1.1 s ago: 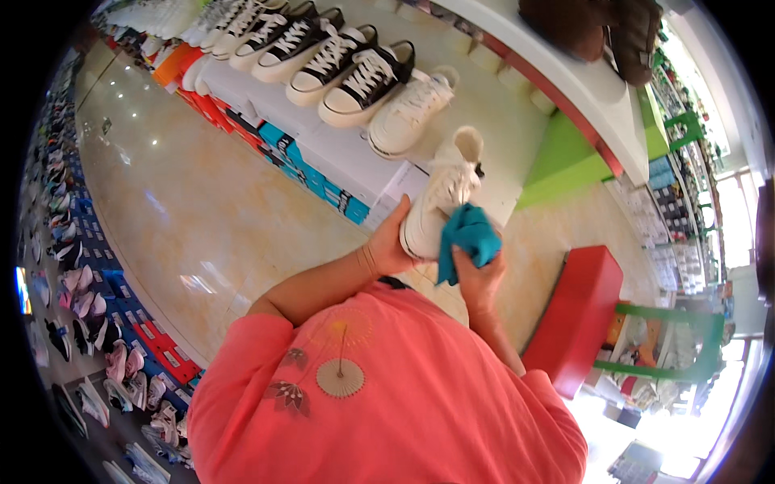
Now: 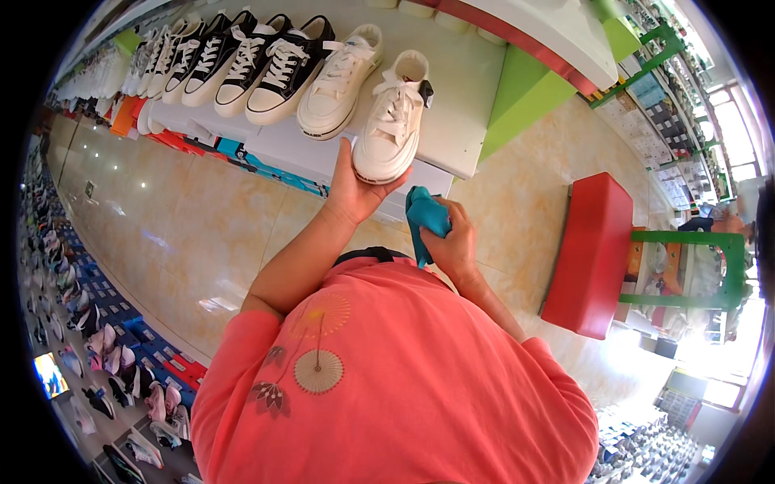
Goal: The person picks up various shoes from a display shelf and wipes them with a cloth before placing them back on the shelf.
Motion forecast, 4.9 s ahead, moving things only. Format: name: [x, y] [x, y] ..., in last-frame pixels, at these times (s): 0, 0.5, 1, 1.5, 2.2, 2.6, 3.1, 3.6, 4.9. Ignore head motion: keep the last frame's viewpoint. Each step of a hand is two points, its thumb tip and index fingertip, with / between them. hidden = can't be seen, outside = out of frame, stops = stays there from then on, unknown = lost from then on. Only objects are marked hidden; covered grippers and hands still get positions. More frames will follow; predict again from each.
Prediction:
white sneaker with black tag: [392, 119] [390, 104] stops
white sneaker: [339, 82] [339, 82] [339, 82] [339, 87] [320, 156] [300, 196] [226, 218] [190, 249] [190, 253]
teal cloth: [426, 220] [417, 234] [416, 234] [407, 224] [390, 198] [390, 223] [286, 190] [266, 239] [190, 196]
left hand: [346, 140]/[388, 138] [363, 125]/[375, 123] [356, 125]/[360, 125] [327, 111]/[335, 110] [308, 230]/[294, 184] [303, 293]/[280, 220] [223, 252]/[255, 217] [191, 281]/[209, 235] [182, 286]/[205, 255]
right hand: [426, 228]/[435, 200] [417, 245]/[424, 215] [415, 242]/[418, 215] [408, 233]/[407, 204] [389, 167]/[375, 152] [383, 175]/[364, 159] [289, 213]/[271, 191] [282, 246]/[252, 237] [201, 191]/[180, 194]

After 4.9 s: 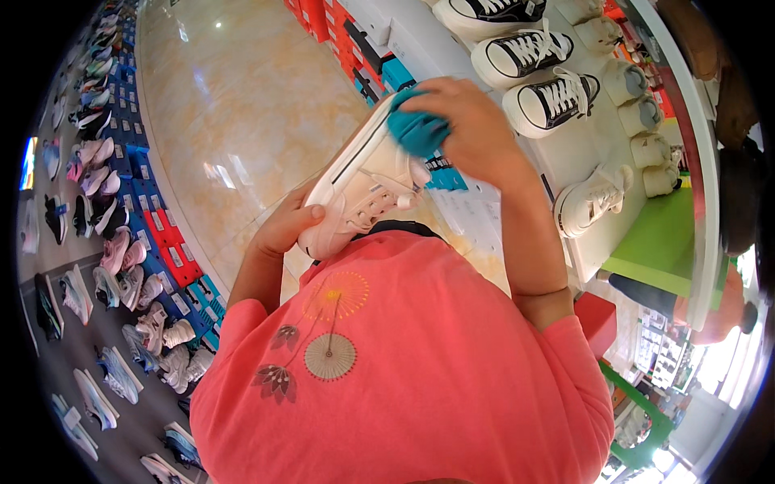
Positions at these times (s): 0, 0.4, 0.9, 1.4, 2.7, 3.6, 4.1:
white sneaker: [363, 179] [379, 162] [539, 165] [576, 153] [578, 159] stops
black canvas sneaker with white laces: [551, 104] [551, 104] [551, 104] [551, 104] [553, 101] [515, 111] [348, 51]
teal cloth: [418, 123] [380, 235] [506, 274] [534, 277] [528, 255] [488, 195] [367, 141]
left hand: [318, 206]/[343, 175] [322, 179]/[352, 177] [497, 126]/[527, 154] [550, 113]/[579, 141] [526, 93]/[525, 99] [437, 160]/[450, 113] [319, 88]/[363, 83]
right hand: [435, 130]/[410, 110] [403, 239]/[377, 227] [493, 294]/[502, 263] [525, 290]/[530, 264] [517, 272]/[524, 241] [503, 172]/[512, 148] [384, 162]/[367, 129]

